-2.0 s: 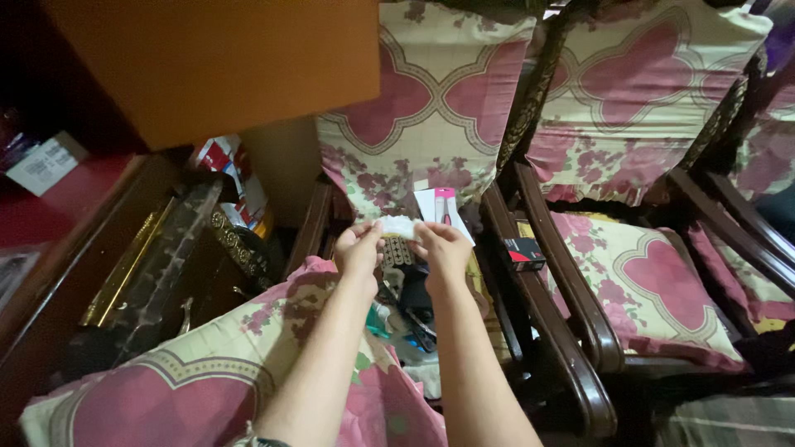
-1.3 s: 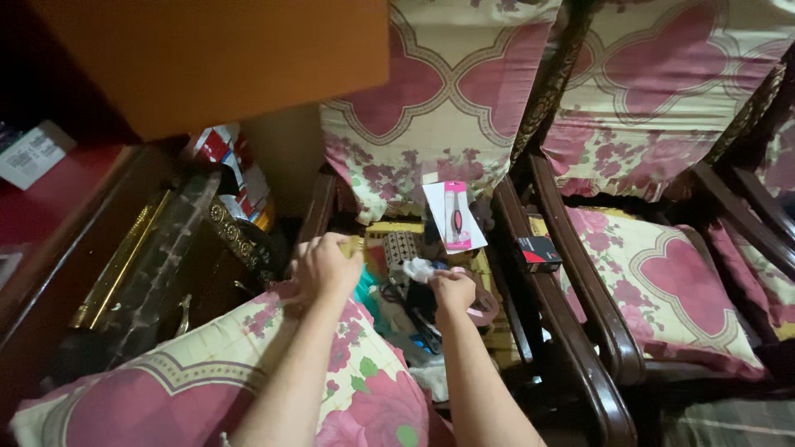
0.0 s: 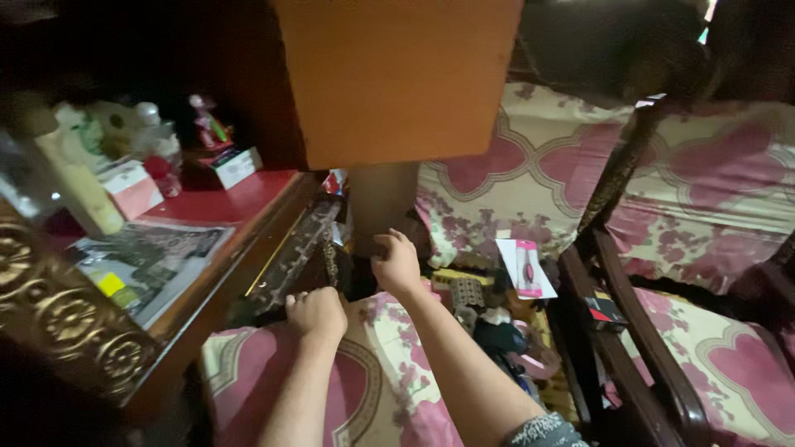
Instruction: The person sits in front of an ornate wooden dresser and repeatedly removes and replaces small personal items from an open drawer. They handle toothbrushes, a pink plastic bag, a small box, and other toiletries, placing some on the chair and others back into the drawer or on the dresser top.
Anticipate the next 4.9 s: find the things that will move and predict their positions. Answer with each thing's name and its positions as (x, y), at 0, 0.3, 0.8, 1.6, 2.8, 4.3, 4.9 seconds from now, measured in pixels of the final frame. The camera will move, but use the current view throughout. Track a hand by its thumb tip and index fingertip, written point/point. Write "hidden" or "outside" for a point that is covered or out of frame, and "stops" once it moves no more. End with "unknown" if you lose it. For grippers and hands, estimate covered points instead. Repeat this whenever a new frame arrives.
green toothbrush in red Colgate pack: (211, 130) (211, 130) (211, 130) (211, 130) (246, 169) (344, 209) (380, 209)
small knotted pink plastic bag: (201, 115) (201, 115) (201, 115) (201, 115) (260, 147) (280, 169) (280, 169)
left hand: (330, 300)/(333, 306) (301, 281)/(295, 283) (215, 219)/(207, 185) (214, 200)/(196, 171) (239, 206)/(199, 167) (348, 231)/(347, 222) (387, 234)/(387, 225)
right hand: (376, 256)/(378, 236) (326, 260)/(338, 219) (238, 212)/(239, 162) (219, 174)/(208, 128) (270, 201)/(267, 188) (385, 242)/(389, 233) (411, 249)/(404, 249)

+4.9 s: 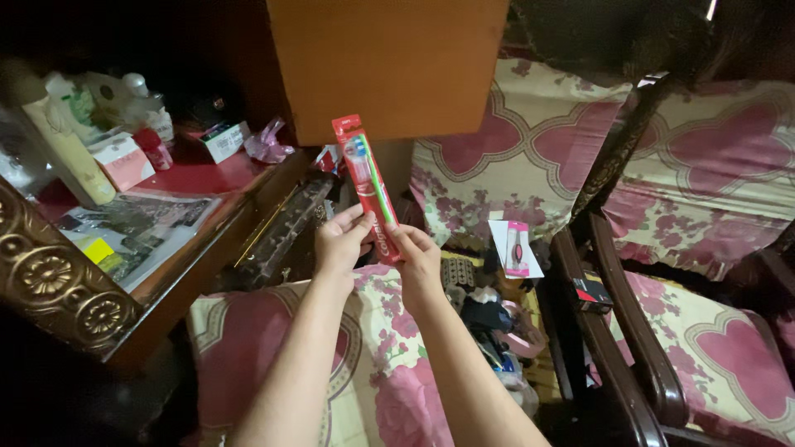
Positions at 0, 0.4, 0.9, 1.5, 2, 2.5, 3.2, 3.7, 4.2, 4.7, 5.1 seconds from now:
green toothbrush in red Colgate pack: (368, 190) (389, 196) (408, 235) (447, 246) (515, 251) (519, 249) (522, 243) (522, 262) (494, 263) stops
left hand: (371, 213)/(372, 205) (388, 225)/(387, 217) (401, 264)/(394, 258) (416, 275)/(405, 278) (424, 281)/(409, 287) (423, 278)/(408, 286) (413, 282)/(397, 292) (394, 297)/(379, 304) (356, 270)/(347, 277) (269, 220)/(258, 211) (239, 210)/(216, 172)
right hand: (393, 228)/(387, 228) (409, 241)/(400, 241) (424, 263)/(417, 266) (452, 271)/(447, 277) (519, 261)/(511, 266) (505, 277)/(506, 277) (498, 272)/(504, 270) (475, 267)/(477, 267) (413, 249)/(431, 235) (316, 216)/(333, 182) (269, 188)/(275, 154)

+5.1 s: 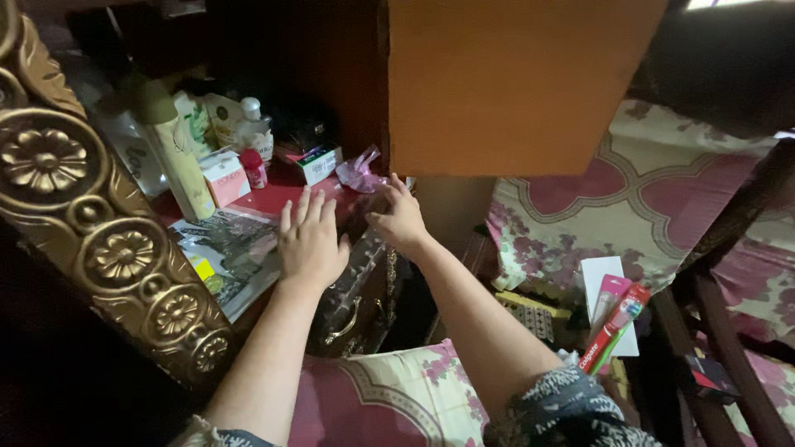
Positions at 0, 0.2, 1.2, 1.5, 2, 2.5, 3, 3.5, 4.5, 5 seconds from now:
small knotted pink plastic bag: (361, 174) (361, 174) (405, 226) (428, 242) (415, 283) (401, 293) (417, 293) (417, 301) (410, 292) (418, 314)
left hand: (342, 239)/(327, 200) (352, 242)/(333, 201) (375, 252)/(377, 246) (408, 266)/(410, 266) (409, 295)/(409, 291) (397, 306)/(404, 299) (414, 312)/(394, 296) (416, 313)/(419, 300) (412, 304)/(411, 305) (422, 321)/(421, 321)
right hand: (370, 219)/(378, 184) (365, 213)/(372, 181) (474, 237)/(445, 208) (474, 278)/(452, 252) (450, 306)/(450, 271) (441, 332)/(427, 315) (439, 309)/(443, 292) (435, 308)/(436, 299) (447, 302)/(453, 294) (452, 320)/(445, 313)

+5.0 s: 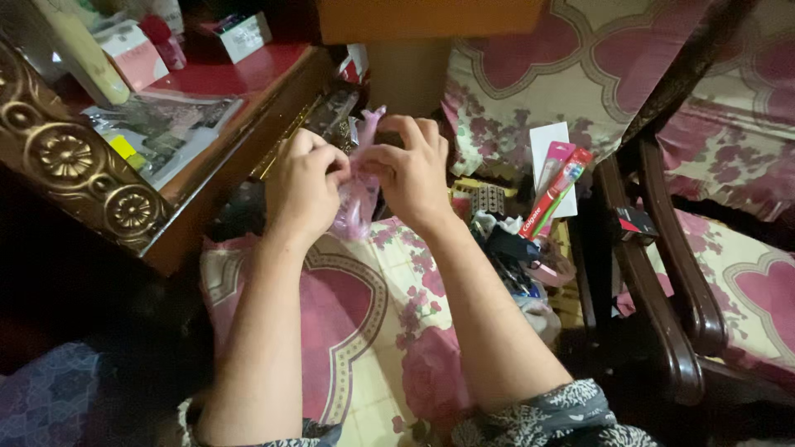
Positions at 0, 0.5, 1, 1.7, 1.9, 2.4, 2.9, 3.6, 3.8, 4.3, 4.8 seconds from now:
small knotted pink plastic bag: (358, 186) (361, 175) (362, 173) (360, 170) (360, 172) (369, 172) (361, 181) (360, 167) (357, 179) (356, 181) (364, 182)
left hand: (345, 173)/(343, 172) (353, 168)/(346, 168) (357, 157)/(354, 147) (349, 162)/(348, 156) (354, 165)/(350, 161) (353, 168)/(352, 166) (349, 160)/(354, 162) (350, 158)/(337, 158) (346, 169)/(346, 164) (350, 168)/(349, 167) (368, 170)/(353, 163)
right hand: (372, 168)/(363, 159) (377, 180)/(360, 161) (374, 160)/(371, 149) (372, 164)/(371, 151) (372, 172)/(368, 158) (385, 163)/(385, 144) (383, 181)/(373, 166) (381, 168)/(384, 155) (370, 167)/(372, 154) (369, 177)/(371, 165) (377, 165)/(385, 153)

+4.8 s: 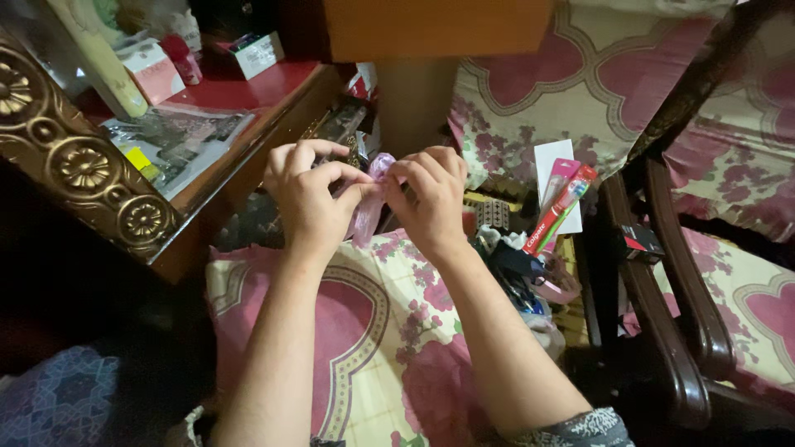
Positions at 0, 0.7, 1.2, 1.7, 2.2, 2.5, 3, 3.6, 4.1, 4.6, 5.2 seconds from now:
small knotted pink plastic bag: (371, 199) (372, 194) (378, 173) (379, 172) (371, 180) (365, 178) (364, 176) (363, 168) (371, 190) (378, 202) (375, 188)
left hand: (376, 187)/(361, 181) (363, 183)/(367, 176) (364, 172)/(360, 171) (363, 178)/(358, 179) (357, 179)/(354, 180) (359, 177)/(353, 180) (357, 177)/(351, 176) (368, 188)/(358, 177) (364, 195)/(359, 180) (374, 208)/(369, 203) (371, 197)/(361, 194)
right hand: (384, 183)/(392, 171) (386, 182)/(389, 171) (370, 194)/(384, 173) (401, 182)/(400, 191) (398, 182)/(391, 175) (376, 189)/(374, 180) (380, 190)/(385, 184) (375, 187)/(380, 181) (374, 195)/(373, 175) (384, 210)/(388, 199) (380, 198)/(384, 190)

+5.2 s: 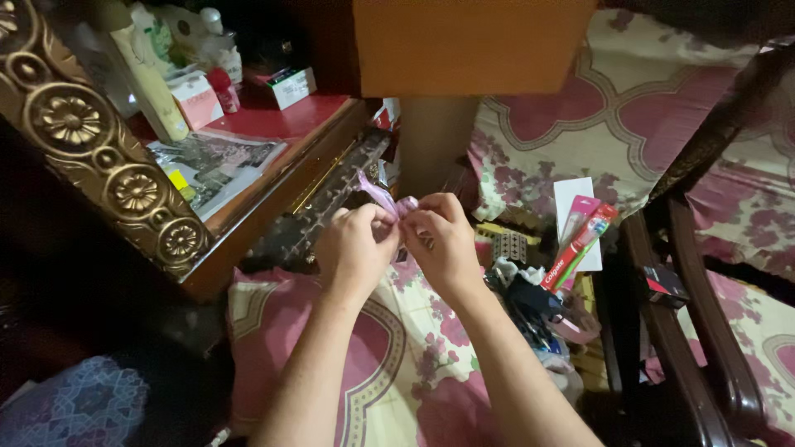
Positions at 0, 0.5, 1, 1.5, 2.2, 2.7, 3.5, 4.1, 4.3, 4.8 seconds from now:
small knotted pink plastic bag: (400, 217) (398, 218) (412, 213) (415, 228) (414, 225) (398, 221) (398, 223) (396, 216) stops
right hand: (404, 228)/(409, 220) (398, 225)/(405, 205) (412, 209)/(410, 214) (417, 211)/(414, 211) (415, 209)/(413, 215) (404, 230)/(401, 216) (404, 232)/(398, 208) (400, 213)/(397, 201) (401, 215)/(397, 201) (422, 192)/(421, 181)

